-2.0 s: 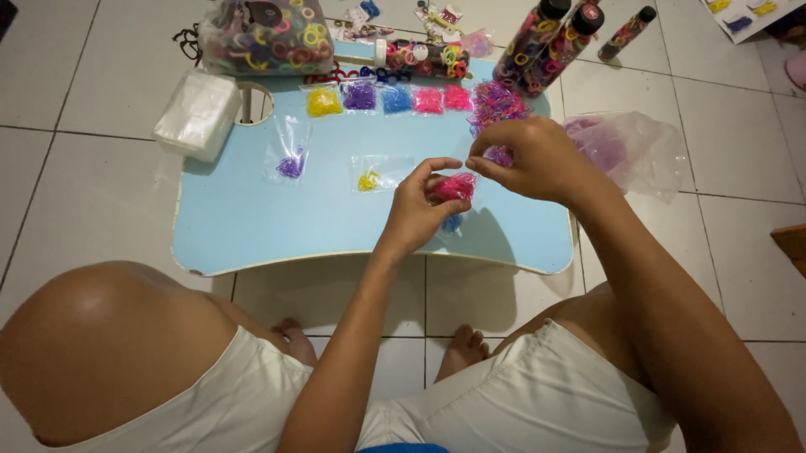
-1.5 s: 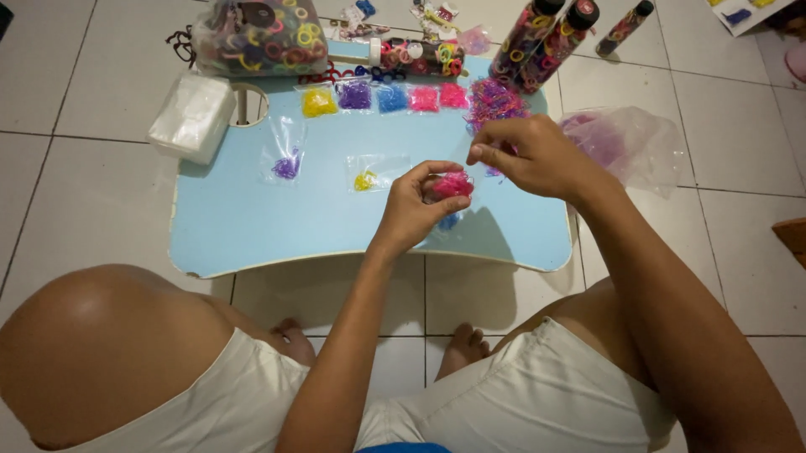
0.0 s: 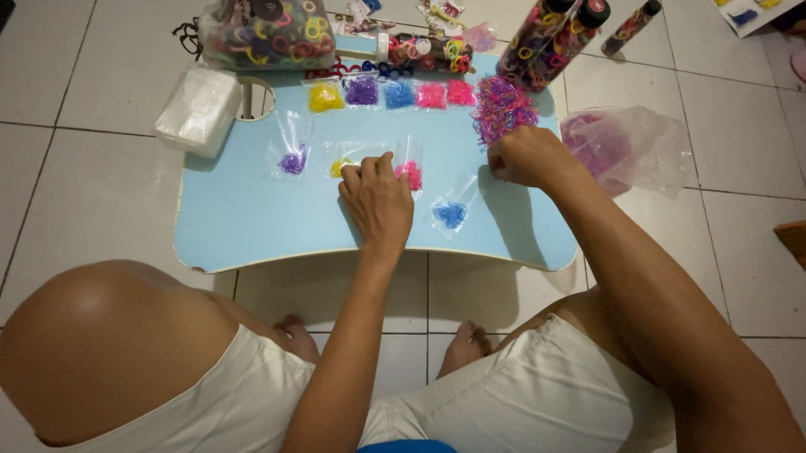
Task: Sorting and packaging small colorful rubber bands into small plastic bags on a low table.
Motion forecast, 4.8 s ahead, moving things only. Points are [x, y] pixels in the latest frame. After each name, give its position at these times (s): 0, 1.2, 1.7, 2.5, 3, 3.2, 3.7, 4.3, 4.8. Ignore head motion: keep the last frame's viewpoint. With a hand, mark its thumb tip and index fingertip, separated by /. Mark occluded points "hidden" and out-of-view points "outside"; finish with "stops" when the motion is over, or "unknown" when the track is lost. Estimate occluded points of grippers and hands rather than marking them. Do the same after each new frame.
small plastic bag of pink rubber bands: [408, 174] [406, 163] [406, 163] [406, 163] [406, 163] [406, 163] [411, 167] [445, 169] [445, 170]
small plastic bag of blue rubber bands: [450, 213] [450, 193] [447, 190] [452, 189] [445, 193] [445, 198] [451, 202] stops
left hand: [401, 176]/[392, 157] [461, 188]/[453, 167] [461, 189]/[452, 165] [463, 181]/[448, 159] [448, 186]/[440, 161] [447, 188]/[435, 164] [415, 172]/[404, 161] [454, 177]/[439, 154] [457, 180]/[443, 154]
right hand: [505, 172]/[499, 166] [506, 162]/[496, 160] [481, 162]/[472, 157] [482, 146]/[476, 141] [491, 175]/[489, 166] [490, 174]/[486, 172] [486, 153]/[477, 146] [483, 145]/[477, 136] [485, 139]/[475, 131]

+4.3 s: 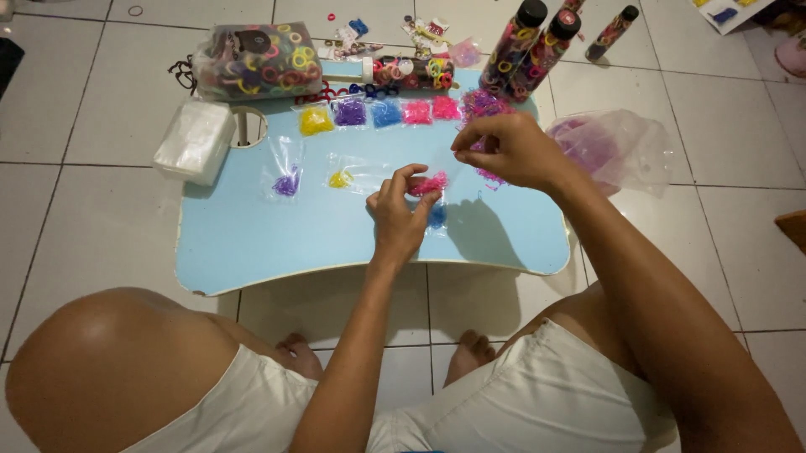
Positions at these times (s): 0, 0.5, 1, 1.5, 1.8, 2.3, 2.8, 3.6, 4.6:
small plastic bag of pink rubber bands: [431, 184] [431, 185] [431, 187] [406, 185] [403, 187] [400, 185] [432, 182] [443, 189] [447, 191]
left hand: [441, 191]/[425, 170] [444, 193]/[430, 169] [445, 196]/[431, 170] [412, 191]/[402, 183] [408, 191]/[391, 178] [405, 193]/[390, 176] [441, 192]/[425, 168] [452, 199]/[441, 170] [446, 188]/[442, 171]
right hand: [466, 159]/[460, 151] [467, 154]/[458, 146] [464, 158]/[448, 158] [501, 181]/[496, 177] [496, 178]/[496, 175] [481, 171]/[479, 164] [467, 152]/[461, 144] [467, 152]/[456, 160] [477, 181]/[462, 172]

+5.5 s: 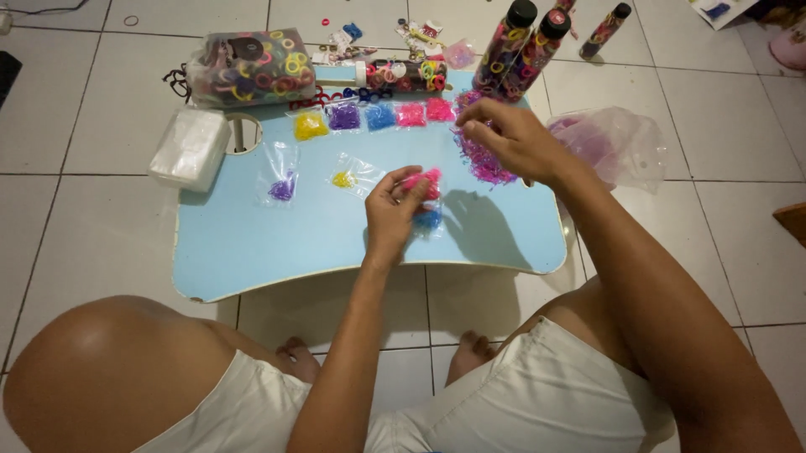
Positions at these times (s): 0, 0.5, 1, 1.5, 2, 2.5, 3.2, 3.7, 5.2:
small plastic bag of pink rubber bands: [426, 184] [386, 185] [399, 189] stops
small plastic bag of blue rubber bands: [428, 219] [428, 219] [436, 214] [438, 214] [435, 215] [433, 214] [437, 195] [436, 197] [445, 207]
left hand: [426, 181]/[416, 169] [395, 185]/[390, 184] [451, 218]/[418, 187] [449, 220]/[426, 186] [445, 225]/[435, 178] [449, 221]/[429, 177] [447, 204]/[434, 176] [445, 203]/[433, 178] [452, 218]/[445, 191]
right hand: [469, 128]/[459, 127] [483, 195]/[476, 189] [457, 175]/[454, 167] [454, 179]/[448, 180] [454, 191]/[448, 193] [442, 193]/[444, 204] [478, 116]/[466, 128] [491, 184]/[485, 176] [475, 161]/[472, 158]

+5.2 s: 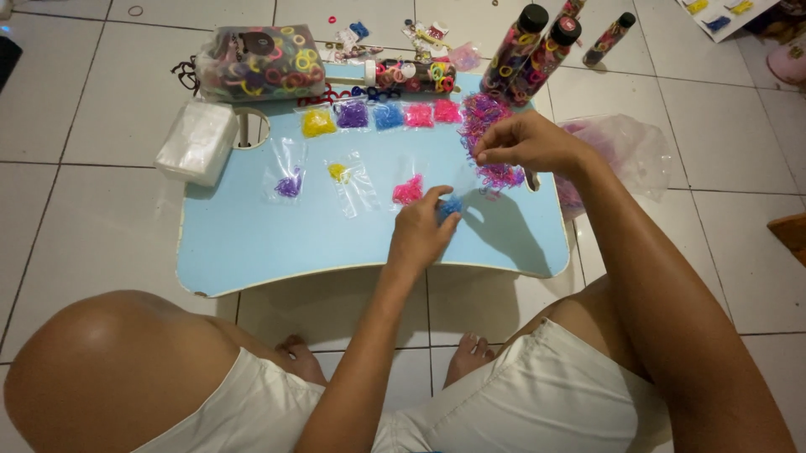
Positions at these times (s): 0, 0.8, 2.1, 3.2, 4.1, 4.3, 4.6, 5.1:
small plastic bag of purple rubber bands: [288, 184] [288, 184] [288, 184] [288, 184] [327, 174] [404, 180] [426, 188] [419, 192]
left hand: [456, 218]/[450, 191] [422, 199]/[407, 182] [402, 181]/[396, 181] [360, 188]/[350, 170] [341, 171]/[322, 155] [417, 186]/[404, 160] [439, 197]/[424, 164] [427, 183]/[413, 163]
right hand: [482, 161]/[478, 158] [481, 165]/[479, 164] [495, 191]/[486, 181] [480, 174]/[477, 167] [468, 163]/[466, 156] [463, 152]/[461, 147] [463, 155]/[462, 150] [469, 160]/[465, 155]

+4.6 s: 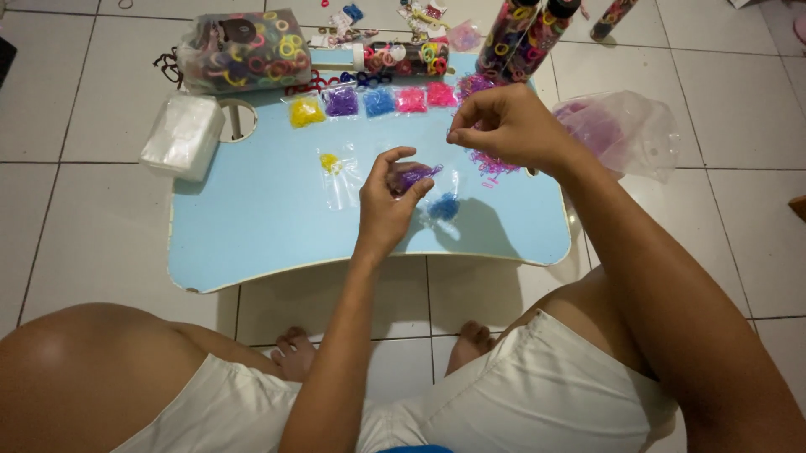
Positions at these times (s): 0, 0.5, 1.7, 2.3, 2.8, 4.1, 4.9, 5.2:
small plastic bag of pink rubber bands: [391, 186] [391, 186] [391, 186] [391, 186] [391, 186] [416, 172] [425, 180] [413, 179]
small plastic bag of purple rubber bands: [414, 177] [408, 182] [413, 186] [422, 179] [305, 169] [305, 188] stops
left hand: [431, 187]/[414, 153] [418, 172]/[404, 152] [424, 168]/[410, 158] [429, 177]/[417, 153] [314, 155]/[301, 149] [419, 175]/[400, 150] [434, 181]/[418, 154] [419, 178]/[402, 156]
right hand: [454, 142]/[452, 137] [460, 147]/[456, 142] [452, 155]/[443, 152] [448, 142]/[443, 146] [491, 180]/[489, 173] [446, 132]/[443, 122] [454, 141]/[448, 140] [474, 120]/[464, 117]

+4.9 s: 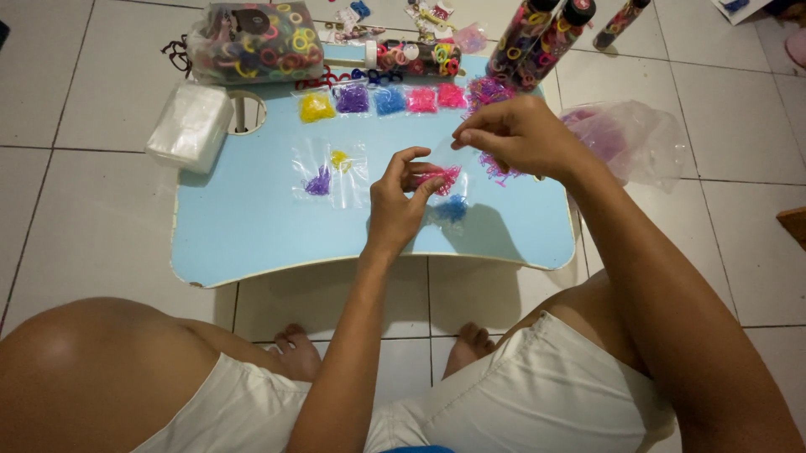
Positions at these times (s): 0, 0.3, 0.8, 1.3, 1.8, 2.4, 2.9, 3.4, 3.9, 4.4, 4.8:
small plastic bag of pink rubber bands: [437, 179] [424, 177] [403, 185] [403, 184] [422, 179] [408, 177] [404, 181] [408, 183] [420, 186] stops
left hand: [444, 180]/[428, 152] [429, 176]/[412, 153] [402, 180]/[390, 163] [417, 177]/[391, 162] [440, 186]/[417, 158] [426, 176]/[408, 159] [413, 176]/[402, 170] [418, 178]/[403, 161] [435, 186]/[418, 155] [436, 189]/[416, 155] [433, 193]/[416, 158]
right hand: [467, 140]/[460, 139] [485, 119]/[475, 117] [505, 178]/[502, 171] [502, 172]/[496, 165] [467, 141]/[459, 131] [485, 124]/[476, 117] [497, 173]/[492, 167] [495, 178]/[490, 172] [480, 157]/[474, 139] [475, 156]/[469, 140] [476, 156]/[467, 149]

